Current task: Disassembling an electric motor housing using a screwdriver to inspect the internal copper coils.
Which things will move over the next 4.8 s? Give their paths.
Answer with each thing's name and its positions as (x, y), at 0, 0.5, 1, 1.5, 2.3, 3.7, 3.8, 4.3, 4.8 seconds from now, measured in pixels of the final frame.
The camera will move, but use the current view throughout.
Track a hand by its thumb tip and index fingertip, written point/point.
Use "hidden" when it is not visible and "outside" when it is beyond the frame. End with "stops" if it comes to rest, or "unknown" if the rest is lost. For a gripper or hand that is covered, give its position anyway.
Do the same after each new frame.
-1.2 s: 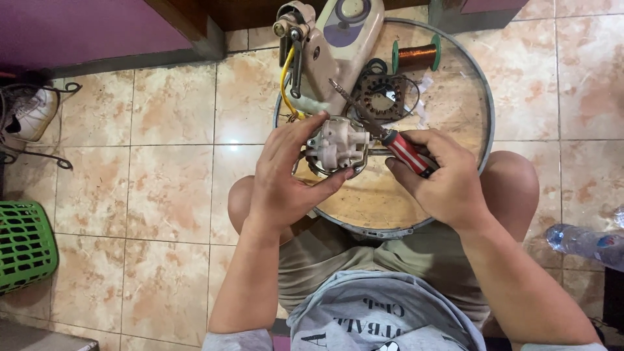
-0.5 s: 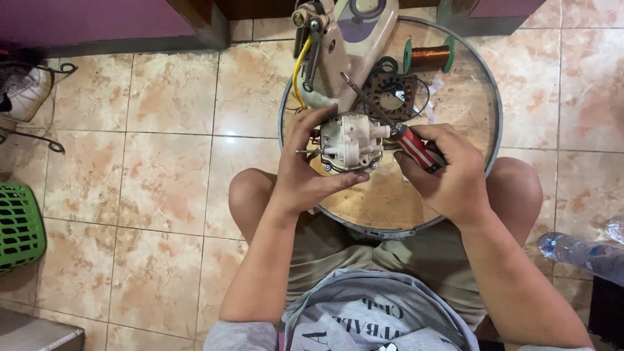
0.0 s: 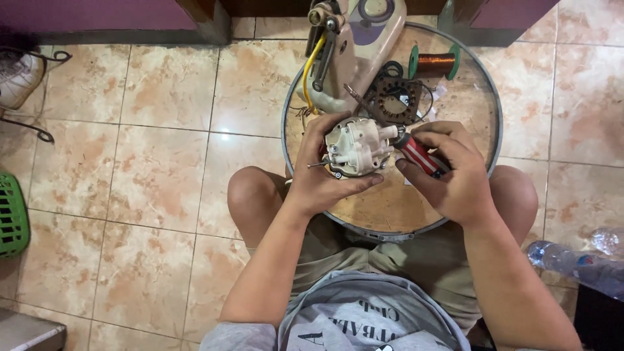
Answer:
metal electric motor with white plastic gearbox: (355, 147) (352, 151) (347, 144) (345, 139) (353, 144) (335, 155) (337, 156) (348, 164) (348, 160)
screwdriver with red and white striped handle: (400, 138) (418, 145) (424, 147) (420, 148) (409, 143) (400, 140) stops
left hand: (385, 182)/(349, 112) (382, 185)/(341, 121) (379, 174)/(335, 114) (371, 172)/(330, 112) (367, 177)/(337, 111) (340, 158)/(317, 144) (343, 152)/(315, 140) (360, 158)/(331, 148) (345, 150)/(327, 159)
right hand: (399, 159)/(413, 135) (413, 167)/(426, 146) (418, 165)/(431, 156) (418, 169)/(416, 156) (386, 161)/(397, 146) (388, 160)/(405, 140) (387, 159)/(404, 141) (390, 158)/(404, 140) (394, 163)/(403, 142)

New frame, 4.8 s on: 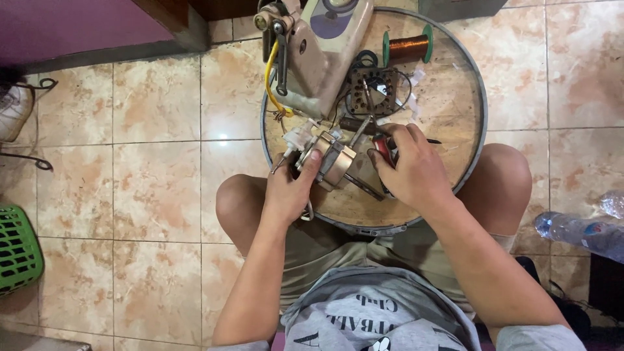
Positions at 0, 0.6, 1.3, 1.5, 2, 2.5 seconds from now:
screwdriver with red and white striped handle: (378, 137) (381, 137) (376, 150) (370, 158) stops
left hand: (320, 150)/(307, 160) (316, 167)/(294, 155) (327, 185)/(290, 160) (324, 186)/(285, 163) (317, 197)/(277, 163) (334, 184)/(293, 145)
right hand: (375, 156)/(382, 133) (378, 155)/(386, 134) (379, 172)/(380, 146) (378, 181)/(370, 151) (384, 154)/(391, 138) (380, 179)/(377, 151)

